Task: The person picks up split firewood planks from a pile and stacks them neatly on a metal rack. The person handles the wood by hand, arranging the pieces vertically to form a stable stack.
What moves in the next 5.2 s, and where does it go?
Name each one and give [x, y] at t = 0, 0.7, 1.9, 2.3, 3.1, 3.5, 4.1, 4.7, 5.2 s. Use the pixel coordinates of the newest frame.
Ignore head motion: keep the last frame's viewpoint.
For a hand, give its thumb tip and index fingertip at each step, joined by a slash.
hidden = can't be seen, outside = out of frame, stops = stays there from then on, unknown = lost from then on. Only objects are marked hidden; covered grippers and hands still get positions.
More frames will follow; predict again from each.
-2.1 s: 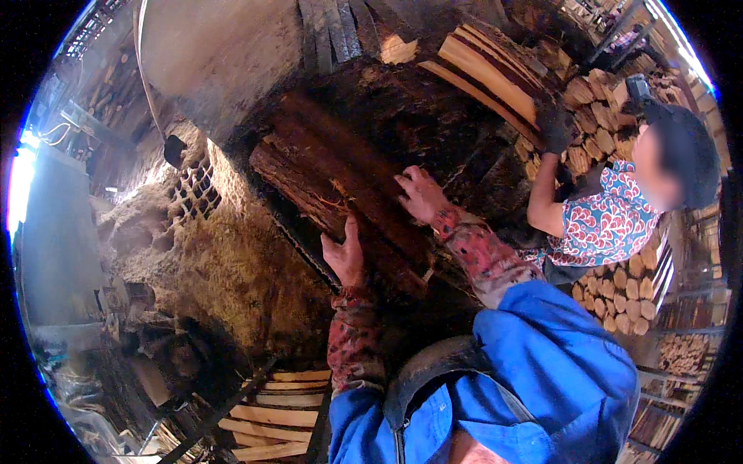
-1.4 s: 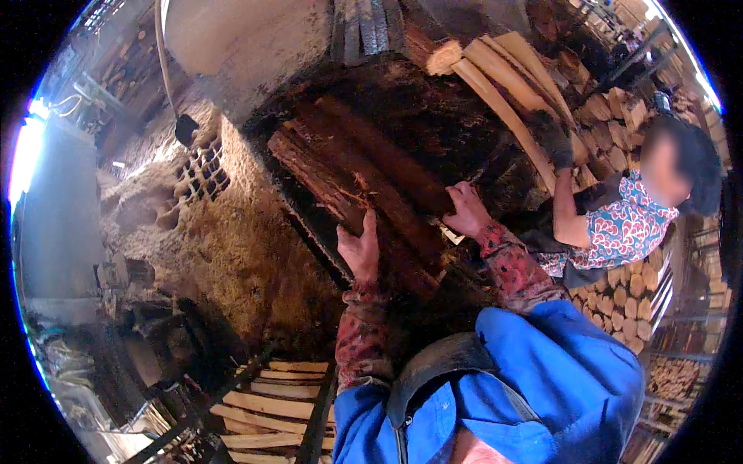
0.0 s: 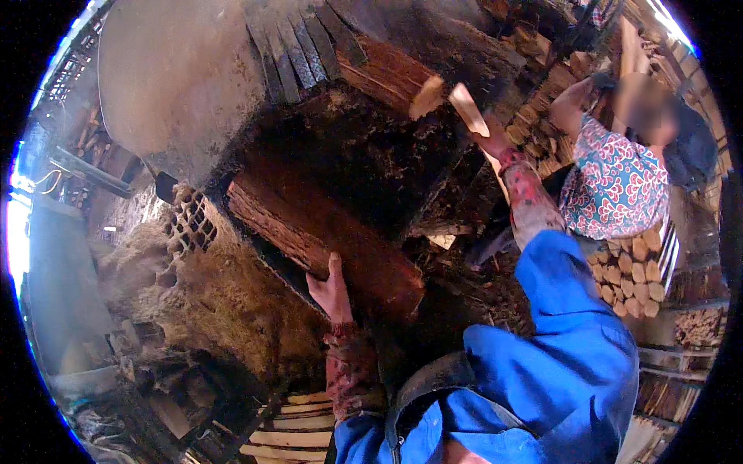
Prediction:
bundle of bark-covered wood slabs: [319, 241] [315, 274] [298, 259] [302, 262] [299, 265] [297, 258] [307, 251] [321, 246] [322, 225]
reddish bark slab: [484, 142] [454, 220] [318, 241] [323, 249] [324, 255] hidden hidden hidden hidden
thin slab with orange cut edge: hidden hidden hidden hidden hidden hidden [356, 179] [360, 194] [362, 197]
left hand: [333, 256]/[319, 257] [328, 284]/[316, 282] [330, 275]/[319, 276] [323, 280]/[311, 278] [320, 283]/[312, 281] [316, 273]/[310, 272] [329, 264]/[314, 267] [338, 258]/[313, 267] [339, 241]/[322, 246]
right hand: [469, 136]/[488, 114] [462, 198]/[460, 187] [351, 274]/[340, 242] [352, 284]/[351, 257] [347, 295]/[348, 271] [346, 284]/[347, 258] [358, 279]/[359, 253] [405, 234]/[403, 209] [414, 229]/[410, 217]

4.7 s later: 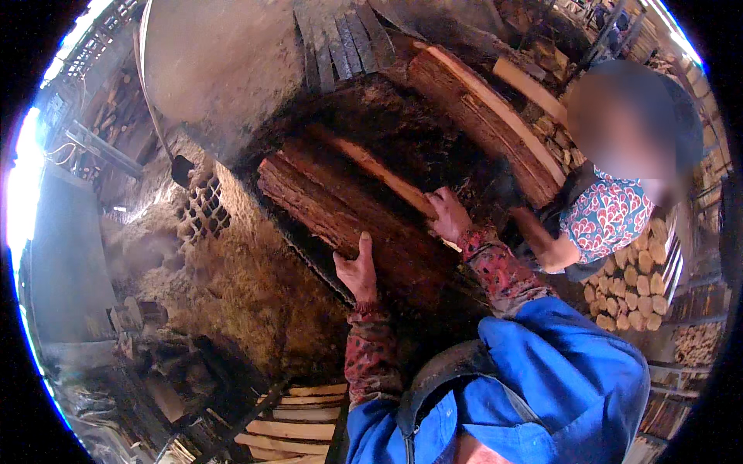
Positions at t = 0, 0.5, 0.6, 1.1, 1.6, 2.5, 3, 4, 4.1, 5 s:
bundle of bark-covered wood slabs: [346, 223] [349, 203] [345, 203] [335, 239] [337, 260] [339, 231] [337, 217] [340, 211] stops
thin slab with orange cut edge: [387, 177] [388, 179] [375, 173] [358, 224] [356, 213] stops
narrow pale-faced plank: hidden [397, 124] [397, 124] [397, 124] [387, 142] [365, 196] [362, 184] [363, 177] [364, 176] [363, 169]
left hand: [363, 235]/[336, 245] [365, 219]/[347, 224] [362, 222]/[345, 227] [352, 250]/[343, 250] [352, 268]/[342, 269] [357, 241]/[345, 245] [358, 227]/[337, 236] [360, 224]/[338, 233] [360, 222]/[337, 232] [358, 223]/[346, 232]
right hand: [429, 218]/[429, 194] [440, 211]/[436, 199] [439, 214]/[434, 201] [400, 257]/[398, 245] [434, 186]/[440, 164] [410, 256]/[416, 228] [413, 241]/[416, 213] [415, 234]/[418, 207] stops

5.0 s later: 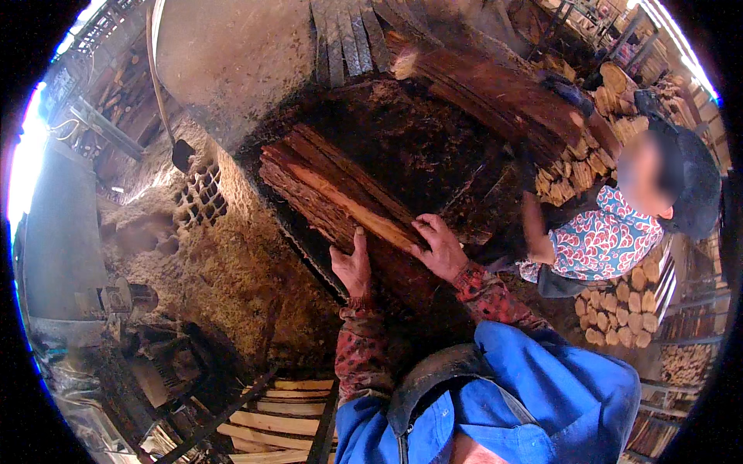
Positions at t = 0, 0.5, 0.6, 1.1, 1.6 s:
wide dark bark slab: hidden [417, 143] [417, 143] [400, 148] [418, 161]
right hand: [413, 249]/[416, 224] [429, 206]/[434, 186] [438, 182]/[443, 163] [428, 166]/[436, 136] [444, 186]/[460, 160]

